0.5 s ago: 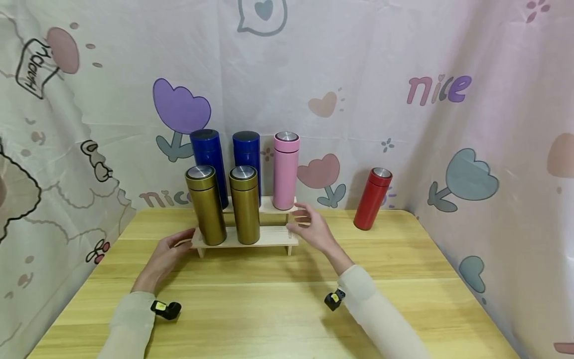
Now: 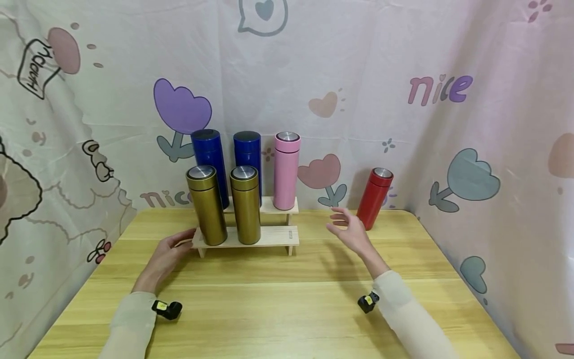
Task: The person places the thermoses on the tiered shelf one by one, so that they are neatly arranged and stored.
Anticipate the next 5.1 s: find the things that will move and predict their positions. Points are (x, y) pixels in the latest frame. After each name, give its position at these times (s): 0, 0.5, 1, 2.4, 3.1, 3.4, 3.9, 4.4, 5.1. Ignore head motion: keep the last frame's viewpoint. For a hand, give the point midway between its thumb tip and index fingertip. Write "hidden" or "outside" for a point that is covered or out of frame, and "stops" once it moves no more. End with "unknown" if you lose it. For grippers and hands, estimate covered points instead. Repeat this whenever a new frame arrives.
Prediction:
red thermos: (374, 198) (374, 198) (374, 198) (374, 199) (372, 200) (370, 198) (360, 197) (348, 198) (334, 200)
right hand: (325, 218) (363, 222) (371, 221) (365, 214) (363, 215) (361, 214) (350, 213) (338, 214) (325, 219)

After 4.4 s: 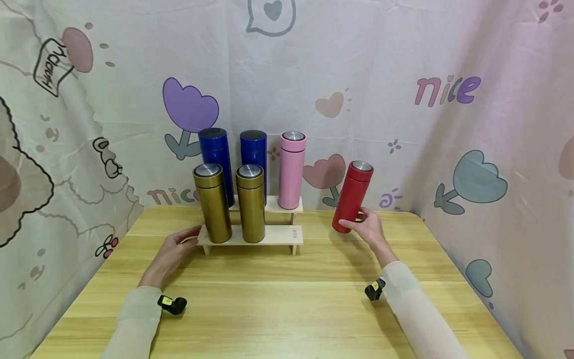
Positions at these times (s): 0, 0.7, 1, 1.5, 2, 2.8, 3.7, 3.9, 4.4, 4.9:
red thermos: (352, 197) (339, 200) (332, 201) (324, 199) (316, 198) (303, 198) (292, 201) (290, 202) stops
right hand: (343, 215) (330, 219) (323, 219) (315, 218) (307, 217) (293, 219) (284, 224) stops

